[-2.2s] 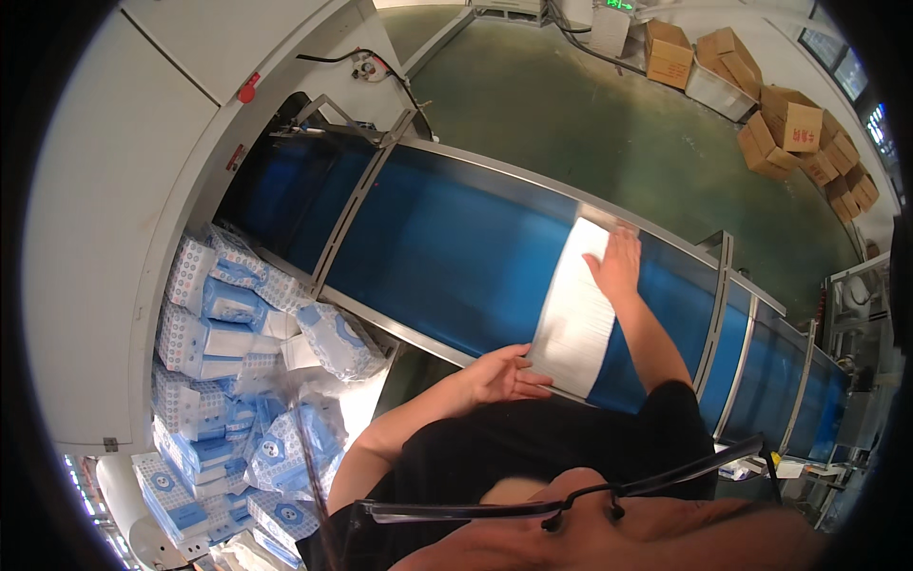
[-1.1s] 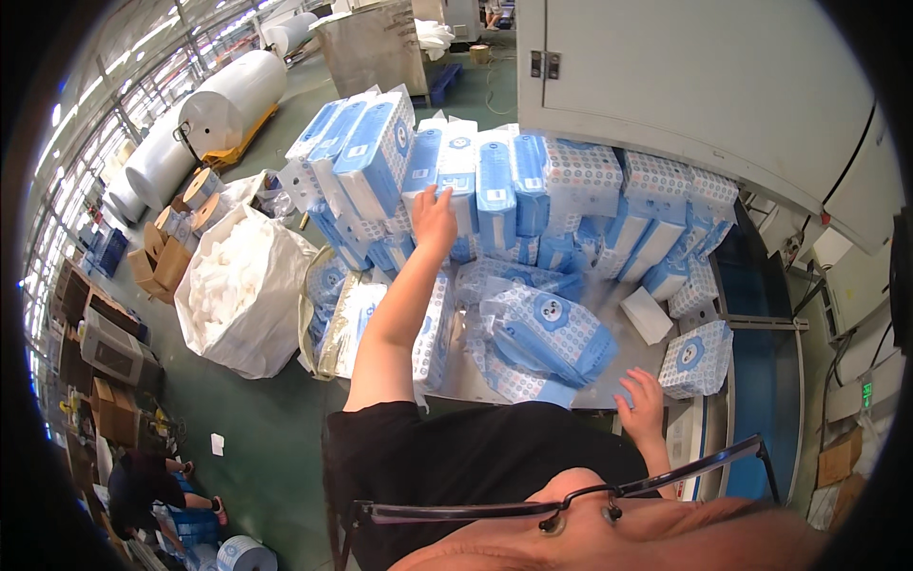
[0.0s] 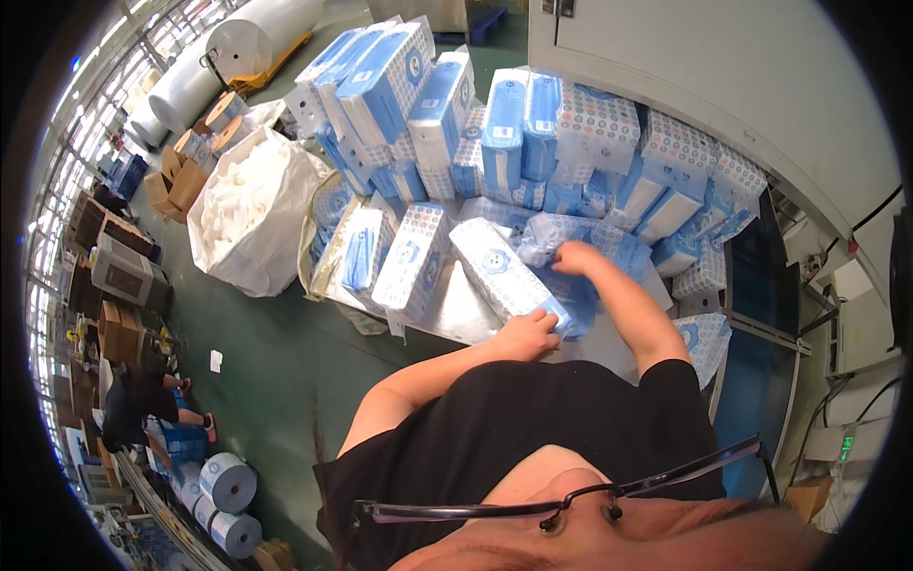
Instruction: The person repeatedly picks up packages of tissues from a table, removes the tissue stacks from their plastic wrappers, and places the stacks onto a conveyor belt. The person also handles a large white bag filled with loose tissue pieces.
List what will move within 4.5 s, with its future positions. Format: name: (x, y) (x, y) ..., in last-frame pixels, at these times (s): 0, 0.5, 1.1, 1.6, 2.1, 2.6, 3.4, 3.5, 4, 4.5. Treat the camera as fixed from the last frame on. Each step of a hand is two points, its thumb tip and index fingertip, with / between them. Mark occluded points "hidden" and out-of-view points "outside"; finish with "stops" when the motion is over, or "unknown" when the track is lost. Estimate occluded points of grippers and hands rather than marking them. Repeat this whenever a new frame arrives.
blue and white tissue package wrapper: (506, 274) (530, 308) (552, 315) (537, 312) (541, 309) (528, 296) (533, 302) (529, 297) (526, 351) (540, 297)
white tissue stack: hidden hidden hidden hidden hidden hidden (559, 300) (559, 300) (541, 317) (538, 336)
left hand: (553, 348)/(548, 344) (482, 275)/(475, 270) (484, 271)/(472, 265) (459, 285)/(459, 279) (539, 307)/(545, 276) (512, 317)/(522, 303) (520, 318)/(515, 304) (489, 271)/(479, 255) (464, 294)/(454, 298) (484, 300)/(476, 291)
right hand: (552, 270)/(556, 263) (541, 318)/(535, 293) (627, 353)/(630, 326) (589, 332)/(599, 310) (566, 300)/(569, 281) (588, 302)/(594, 292) (601, 272)/(599, 273) (621, 280)/(613, 281) (614, 314)/(602, 314) (599, 312)/(602, 301)

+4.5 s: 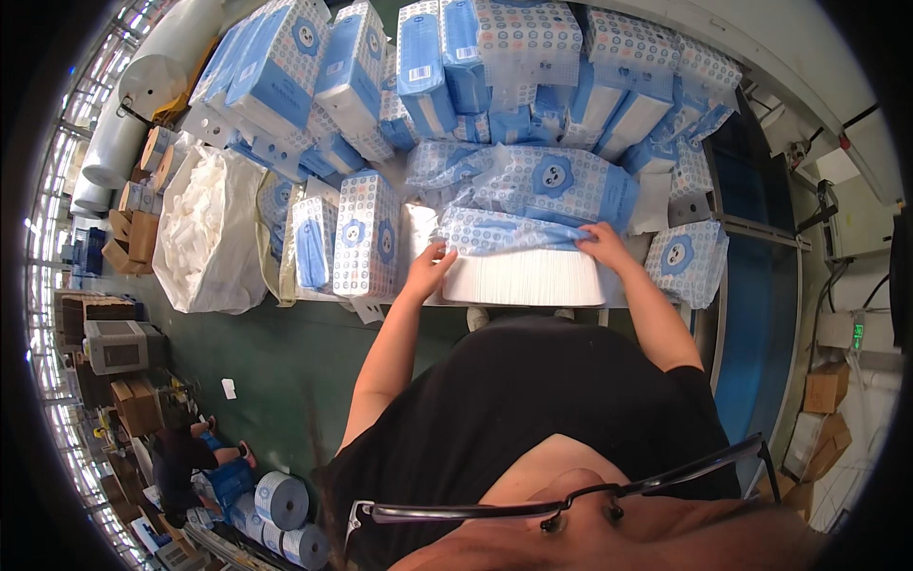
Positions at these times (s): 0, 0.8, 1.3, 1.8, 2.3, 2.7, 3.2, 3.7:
blue and white tissue package wrapper: (514, 233) (517, 233) (499, 134) (477, 209) stops
white tissue stack: (521, 278) (506, 272) (488, 201) (446, 172) (620, 246) (766, 343) (757, 385) (728, 400)
left hand: (454, 254)/(444, 245) (456, 293)/(432, 258) (440, 235)/(421, 215) (403, 217)/(395, 188) (509, 228)/(517, 181) (671, 306)/(672, 259) (744, 371)/(756, 318) (719, 407)/(701, 390)
right hand: (580, 236)/(581, 223) (575, 284)/(586, 258) (554, 203)/(590, 167) (512, 213)/(515, 192) (632, 324)/(686, 320) (758, 395)/(801, 385) (753, 409)/(768, 406) (746, 392)/(758, 389)

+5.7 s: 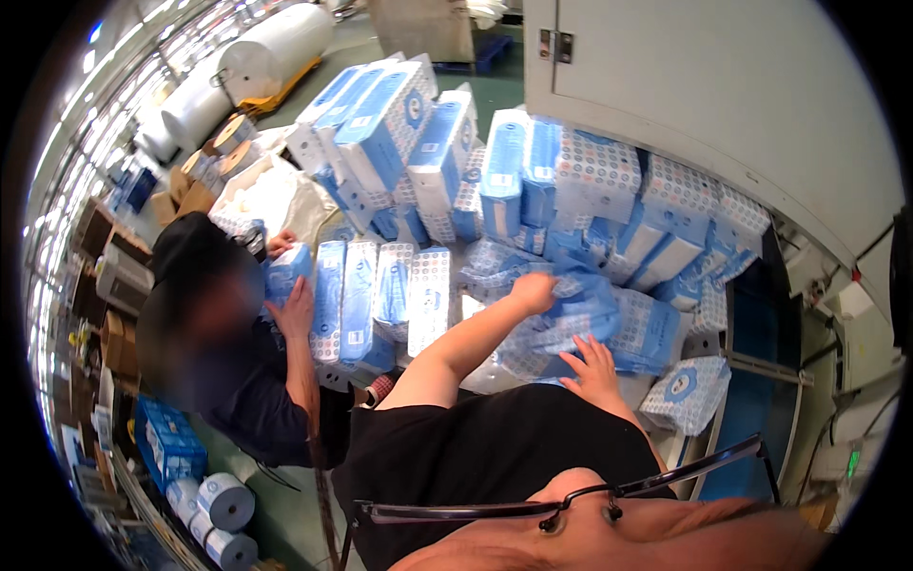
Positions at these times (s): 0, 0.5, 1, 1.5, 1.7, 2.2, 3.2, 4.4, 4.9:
blue and white tissue package wrapper: (564, 311) (559, 353) (559, 353) (560, 366) (580, 296) (593, 277) stops
blue and white tissue package wrapper: (388, 126) (386, 121) (488, 216) (592, 312) (578, 371) (576, 364) (564, 349) (587, 377) (589, 398)
white tissue stack: hidden hidden hidden hidden hidden hidden (574, 346) (619, 380) (590, 376)
left hand: (549, 293)/(553, 280) (400, 171)/(348, 166) (469, 301)/(462, 304) (523, 387)/(531, 380) (528, 331)/(530, 324) (538, 331)/(536, 323) (578, 419)/(557, 417) (527, 356)/(523, 353) (514, 382)/(507, 377)
right hand: (568, 380)/(569, 355) (573, 358)/(580, 335) (591, 273)/(583, 245) (641, 363)/(632, 303) (620, 395)/(591, 362) (550, 352)/(542, 329) (606, 305)/(608, 306) (646, 382)/(664, 375) (640, 363)/(653, 353)

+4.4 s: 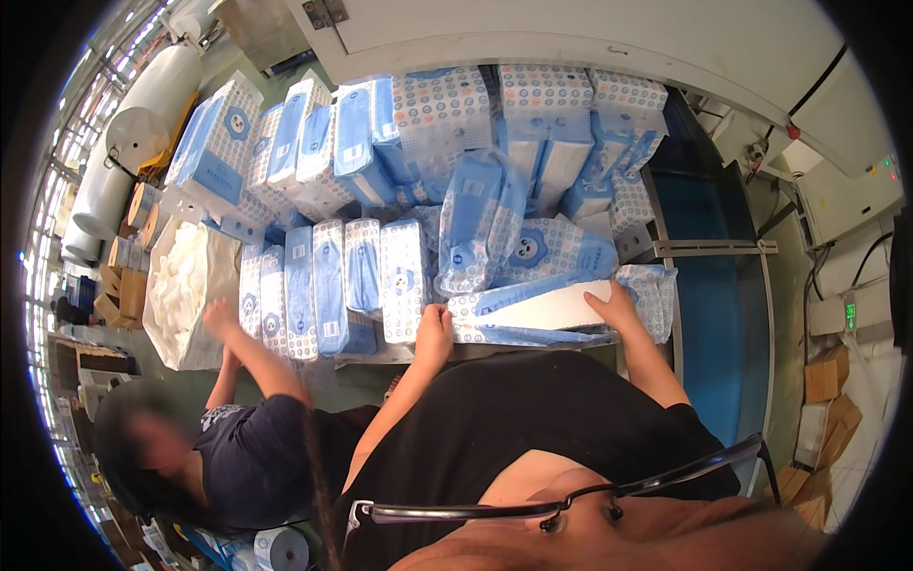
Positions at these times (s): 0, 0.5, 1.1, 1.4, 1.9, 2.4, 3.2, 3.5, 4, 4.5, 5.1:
blue and white tissue package wrapper: (521, 311) (534, 330) (535, 344) (511, 307) (521, 288) (527, 204) (633, 295) (633, 295) (633, 295) (633, 295) (524, 229)
white tissue stack: (549, 307) (519, 311) (526, 311) (526, 342) (517, 333) (505, 272) (729, 267) (737, 370) (702, 398) (698, 462) hidden
left hand: (448, 313)/(444, 311) (453, 340)/(445, 336) (445, 311)/(466, 320) (463, 341)/(448, 320) (463, 337)/(442, 328) (464, 286)/(444, 268) (650, 286)/(601, 203) (724, 364)/(722, 306) (697, 404)/(669, 401) (579, 325)/(575, 276) (469, 260)/(450, 229)
right hand: (585, 297)/(604, 283) (571, 281)/(584, 265) (573, 262)/(566, 283) (569, 300)/(580, 265) (572, 286)/(562, 294) (566, 258)/(597, 216) (741, 306)/(783, 292) (755, 386)/(772, 379) (734, 388)/(754, 385) (745, 408)/(756, 407) (542, 322)/(555, 289)

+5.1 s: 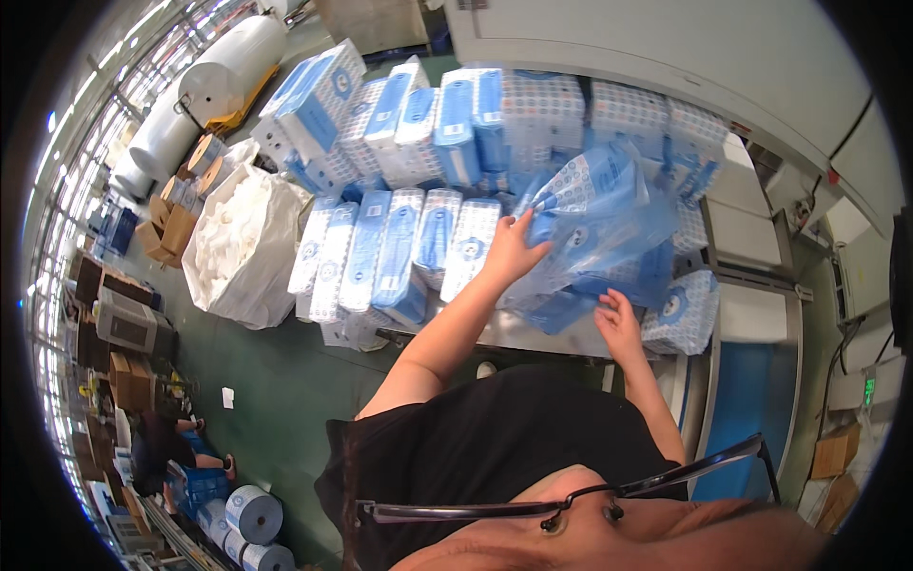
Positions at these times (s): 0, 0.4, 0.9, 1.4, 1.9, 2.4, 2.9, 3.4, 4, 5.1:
blue and white tissue package wrapper: (539, 278) (539, 278) (539, 278) (539, 278) (514, 239) (463, 255) stops
blue and white tissue package wrapper: (599, 217) (587, 218) (586, 230) (589, 246) (583, 262) (564, 234) (568, 261) stops
blue and white tissue package: (471, 250) (486, 248) (481, 246) (380, 224) stops
blue and white tissue package: (542, 114) (542, 114) (542, 114) (542, 114) (542, 114) (542, 114) (532, 123) (506, 211) (543, 252) (428, 87)
left hand: (540, 246)/(527, 214) (498, 304)/(490, 261) (489, 296)/(488, 261) (376, 247)/(373, 211) (536, 281)/(510, 230) (522, 204)/(517, 179) (488, 166)/(494, 160) (410, 230)/(431, 222) (393, 248)/(412, 220) (448, 115)/(381, 106)
right hand: (596, 317)/(611, 291) (567, 268)/(601, 254) (571, 260)/(596, 239) (567, 267)/(573, 254) (545, 281)/(550, 267) (562, 304)/(570, 283) (565, 316)/(574, 291) (551, 227)/(564, 209) (612, 285)/(627, 230) (597, 272)/(597, 258)

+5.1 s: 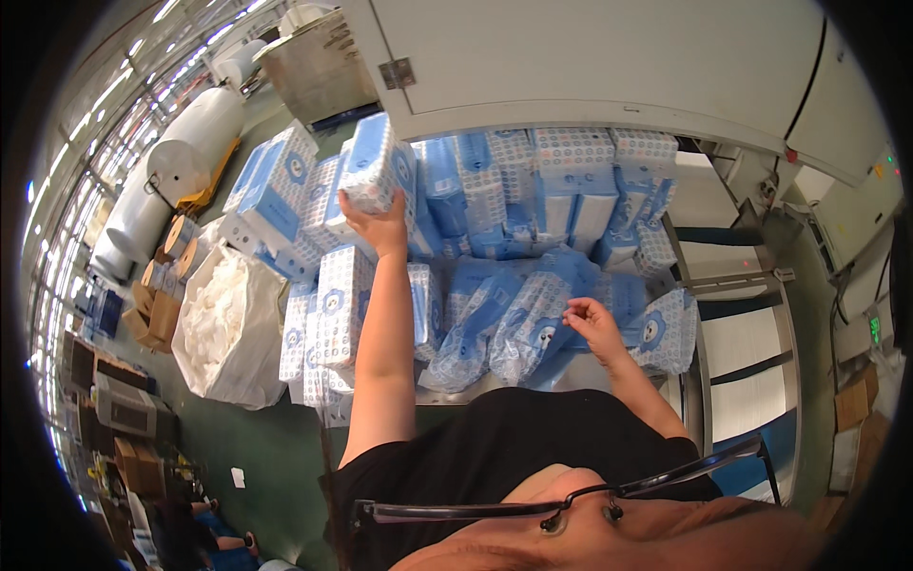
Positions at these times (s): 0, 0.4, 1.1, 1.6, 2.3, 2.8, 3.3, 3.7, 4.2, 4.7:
blue and white tissue package wrapper: (539, 317) (540, 309) (489, 284) (494, 287) (494, 287) (494, 287) (494, 287) (494, 287) (494, 287) hidden
blue and white tissue package: (280, 183) (280, 183) (280, 183) (280, 183) (280, 183) (280, 183) (281, 184) (279, 188) (253, 266) (479, 277)
left hand: (400, 194)/(335, 195) (522, 382)/(534, 361) (511, 352)/(497, 316) (499, 369)/(491, 347) (498, 362)/(489, 345) (315, 304)/(301, 296) (276, 219)/(273, 225) (280, 216)/(278, 224) (279, 320)/(265, 312) (509, 389)/(520, 389)
right hand: (570, 319)/(568, 305) (569, 321)/(572, 310) (565, 245)/(568, 216) (570, 171)/(556, 193) (588, 188)/(580, 194) (535, 297)/(535, 295) (592, 326)/(593, 323) (571, 325)/(572, 322) (509, 317)/(504, 300) (498, 292)/(518, 194)

